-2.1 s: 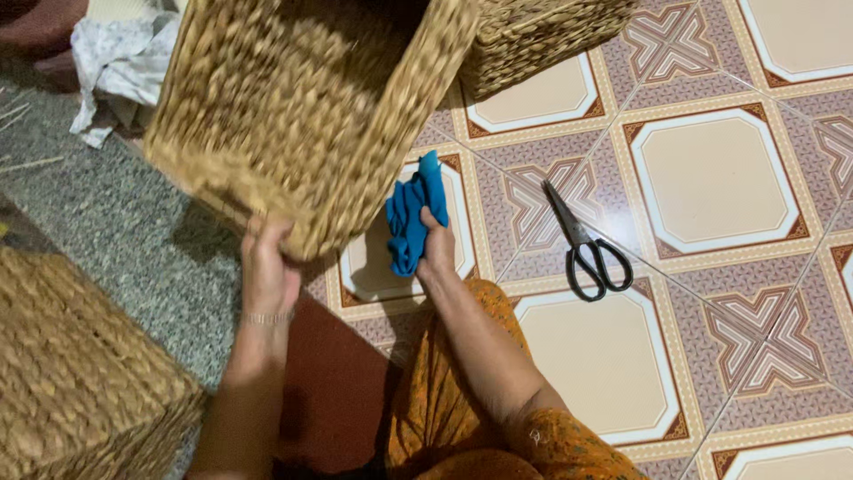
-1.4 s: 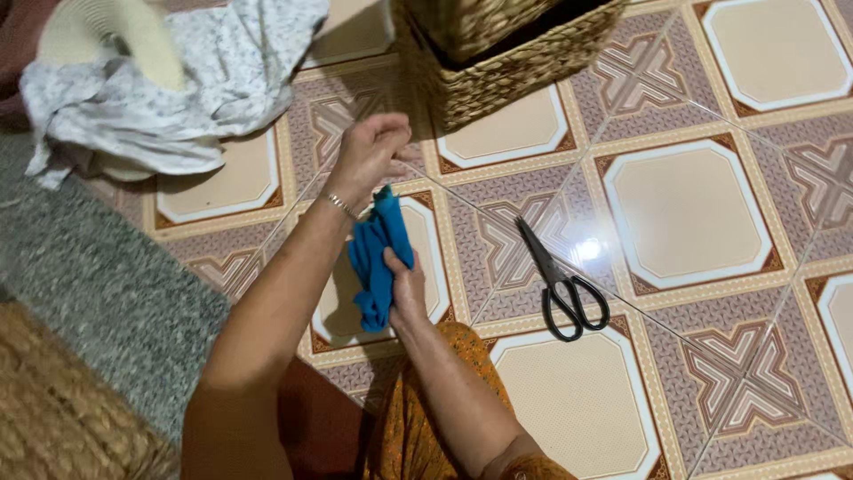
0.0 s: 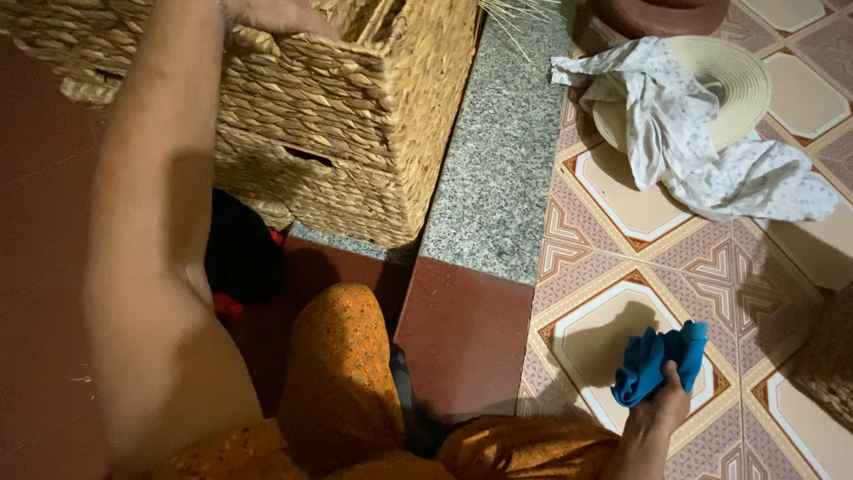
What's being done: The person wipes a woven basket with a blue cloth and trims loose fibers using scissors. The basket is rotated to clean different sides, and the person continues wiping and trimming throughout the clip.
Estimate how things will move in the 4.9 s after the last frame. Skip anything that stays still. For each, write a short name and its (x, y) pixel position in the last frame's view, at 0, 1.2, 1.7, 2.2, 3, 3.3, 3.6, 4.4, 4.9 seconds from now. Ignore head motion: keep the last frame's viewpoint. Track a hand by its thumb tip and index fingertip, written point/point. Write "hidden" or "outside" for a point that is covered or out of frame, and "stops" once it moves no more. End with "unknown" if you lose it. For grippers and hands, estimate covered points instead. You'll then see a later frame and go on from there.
woven rectangular basket: (333, 19) hidden hidden (730, 229) (610, 324) (598, 323) (600, 327) (583, 327) (611, 322)
blue cloth: (657, 361) (660, 368) (655, 365) (657, 372) (673, 390) (715, 421) (799, 384) (703, 293) (514, 307)
right hand: (670, 363)/(677, 344) (673, 368)/(679, 350) (667, 365)/(677, 347) (671, 374)/(686, 355) (689, 396)/(699, 382) (724, 426)/(747, 426) (767, 400)/(818, 394) (718, 346)/(709, 298) (539, 342)/(537, 312)

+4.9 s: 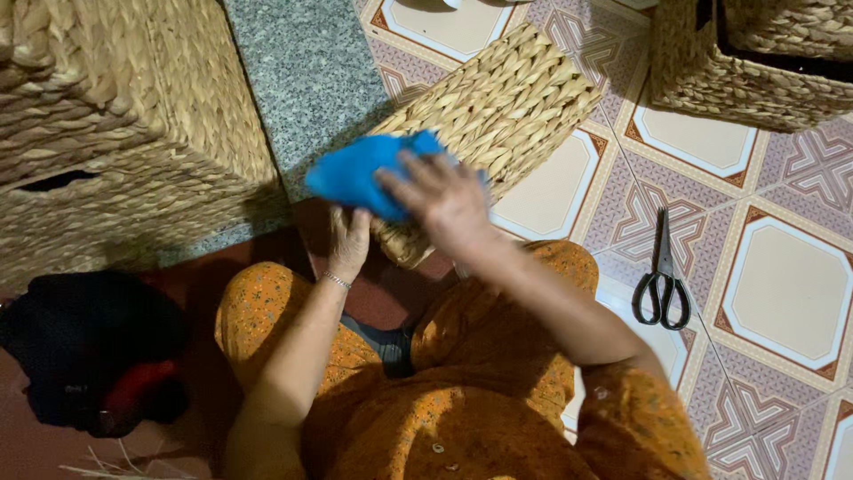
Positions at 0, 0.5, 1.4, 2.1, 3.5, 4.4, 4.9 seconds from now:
woven rectangular basket: (473, 133) (461, 145) (450, 148) (461, 149) (455, 151) (458, 146) (459, 143)
blue cloth: (377, 173) (455, 112) (537, 72) (439, 137) (459, 142) stops
black-handled scissors: (662, 271) (662, 271) (662, 271) (662, 271) (536, 276) (447, 261) (640, 267)
left hand: (367, 202)/(324, 164) (367, 193)/(326, 156) (372, 189)/(326, 152) (397, 240)/(396, 236) (390, 218)/(386, 218) (380, 203)/(377, 206) (420, 251)/(385, 189)
right hand: (418, 190)/(394, 163) (468, 130)/(448, 112) (564, 114)/(547, 68) (446, 201)/(439, 141) (549, 293)/(562, 253) (513, 273)/(503, 240) (634, 284)/(659, 278)

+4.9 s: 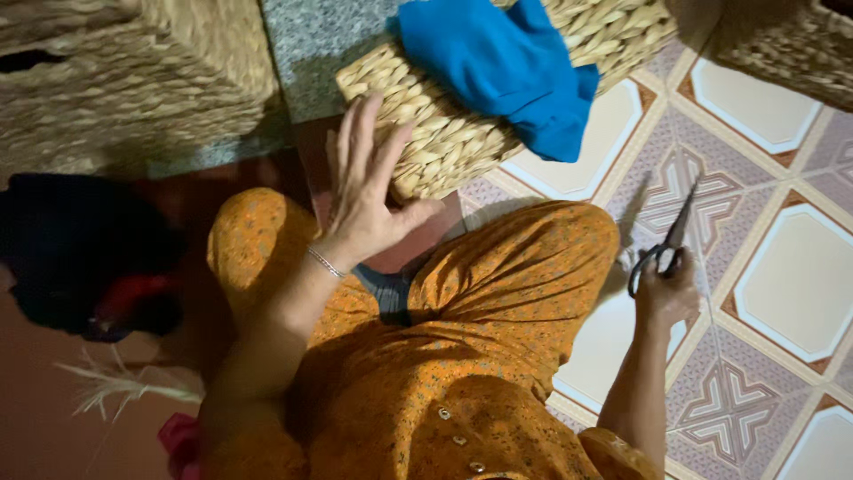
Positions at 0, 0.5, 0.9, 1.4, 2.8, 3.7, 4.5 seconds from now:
woven rectangular basket: (500, 73) (503, 72) (516, 60) (496, 79) (499, 62) (467, 66) (479, 55)
blue cloth: (500, 69) (500, 69) (414, 93) outside (452, 103) (635, 58) (390, 110)
left hand: (436, 198)/(405, 121) (437, 193)/(409, 121) (448, 204)/(379, 121) (444, 193)/(389, 127) (432, 195)/(380, 127) (371, 137)/(359, 142) (385, 141)/(376, 126)
right hand: (647, 256)/(675, 253) (614, 184)/(668, 147) (430, 154)/(409, 97) (628, 22)/outside (488, 134)/(481, 115) (642, 56)/(647, 40) (421, 169)/(403, 126)

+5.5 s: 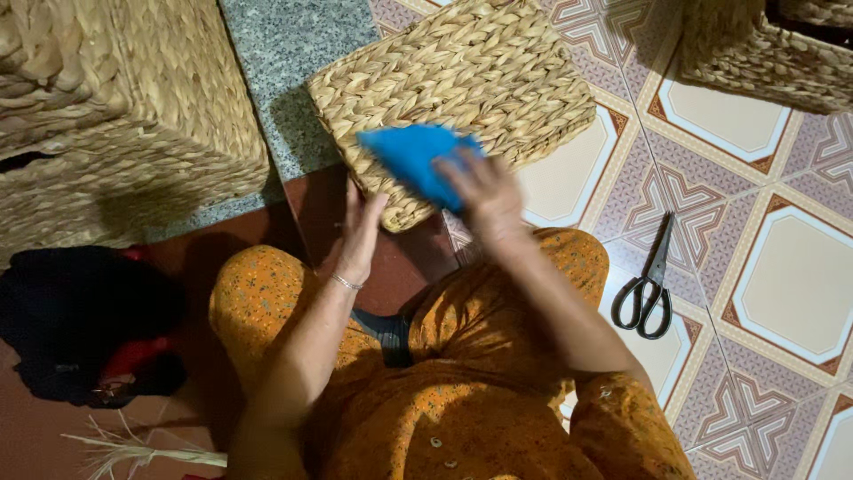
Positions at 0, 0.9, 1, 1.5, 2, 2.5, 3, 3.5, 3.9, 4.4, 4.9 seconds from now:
woven rectangular basket: (450, 104) (460, 98) (460, 100) (445, 113) (453, 109) (450, 121) (452, 116) (469, 96) (467, 105) (462, 104) (460, 100)
blue cloth: (422, 160) (375, 93) (330, 139) (573, 78) (388, 209) (530, 112) (444, 164) (441, 109) (436, 97) (452, 44) (450, 132)
left hand: (379, 198)/(350, 179) (413, 217)/(366, 177) (410, 222)/(368, 184) (424, 225)/(367, 170) (416, 233)/(367, 188) (424, 228)/(376, 187) (419, 230)/(373, 187) (437, 219)/(375, 179) (436, 225)/(374, 179) (432, 229)/(371, 181) (434, 224)/(367, 174)
right hand: (464, 196)/(442, 159) (405, 124)/(379, 91) (359, 163)/(328, 137) (577, 118)/(581, 90) (418, 234)/(391, 209) (537, 162)/(535, 123) (494, 199)/(469, 168) (463, 139)/(447, 119) (491, 111)/(460, 90) (471, 82)/(456, 51) (504, 147)/(469, 128)

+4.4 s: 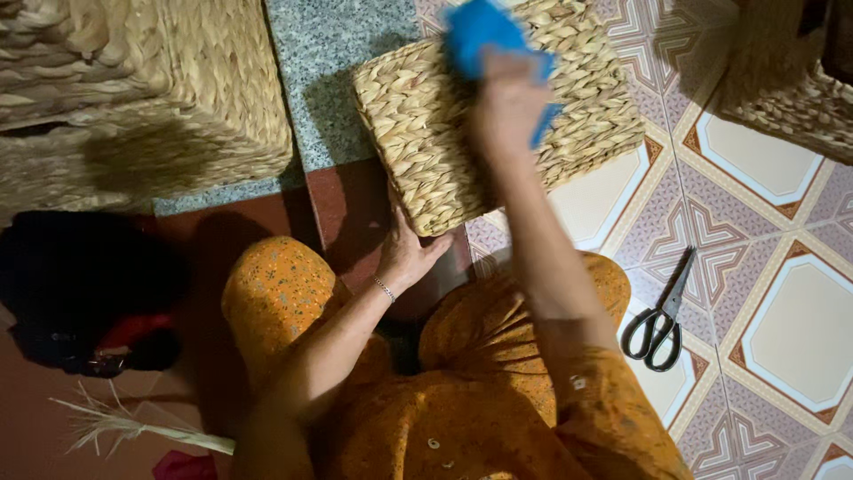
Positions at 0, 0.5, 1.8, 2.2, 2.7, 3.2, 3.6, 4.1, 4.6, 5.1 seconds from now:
woven rectangular basket: (496, 113) (496, 110) (489, 97) (497, 61) (485, 63) (490, 60) (494, 58) (501, 48) (482, 55) (465, 106)
blue cloth: (493, 51) (479, 150) (699, 75) (439, 126) (679, 43) (462, 54) (526, 5) (389, 78) (612, 69) (625, 200)
left hand: (449, 236)/(393, 181) (452, 232)/(391, 174) (406, 157)/(347, 113) (384, 120)/(370, 96) (409, 119)/(348, 82) (411, 151)/(339, 89) (410, 149)/(345, 91) (405, 146)/(369, 93) (389, 139)/(331, 70) (349, 158)/(314, 75)
right hand: (507, 92)/(497, 58) (535, 164)/(503, 141) (662, 57)/(700, 18) (440, 138)/(429, 111) (655, 35)/outside (450, 70)/(445, 41) (568, 47)/(532, 17) (431, 92)/(404, 59) (595, 93)/(579, 60) (601, 201)/(630, 174)

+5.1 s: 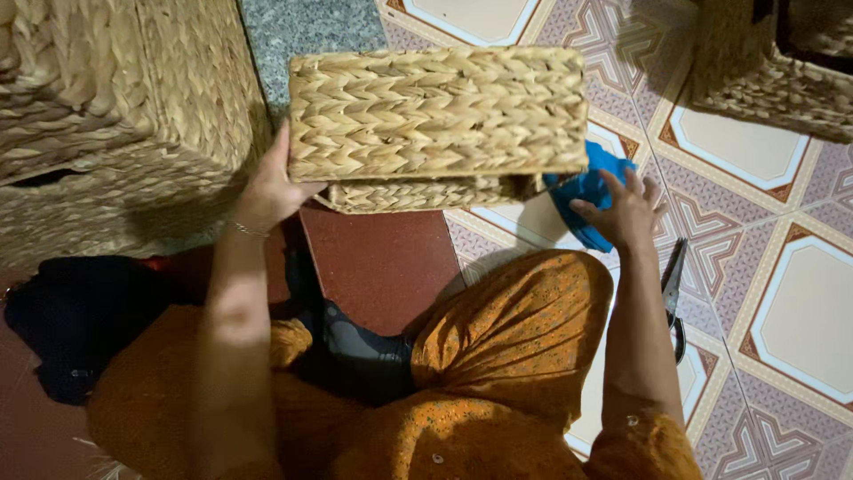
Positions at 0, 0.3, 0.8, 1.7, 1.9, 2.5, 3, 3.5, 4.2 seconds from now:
woven rectangular basket: (437, 124) (436, 137) (432, 137) (434, 135) (435, 133) (438, 134) (438, 132) (438, 140) (438, 143)
black-handled scissors: (672, 296) (666, 297) (658, 312) (586, 216) (561, 190) (548, 174) (572, 158) (569, 130) (560, 114)
left hand: (332, 182)/(295, 111) (327, 200)/(286, 112) (455, 147)/(465, 135) (426, 164)/(421, 155) (427, 169)/(421, 153) (424, 169)/(423, 148) (414, 158)/(415, 135) (453, 99)/(462, 95) (464, 89)/(463, 86)
right hand: (589, 203)/(613, 173) (642, 283)/(659, 273) (639, 338)/(665, 329) (593, 257)/(607, 203) (588, 239)/(585, 181) (571, 231)/(570, 172) (586, 214)/(599, 154) (589, 193)/(599, 141) (578, 185)/(578, 131)

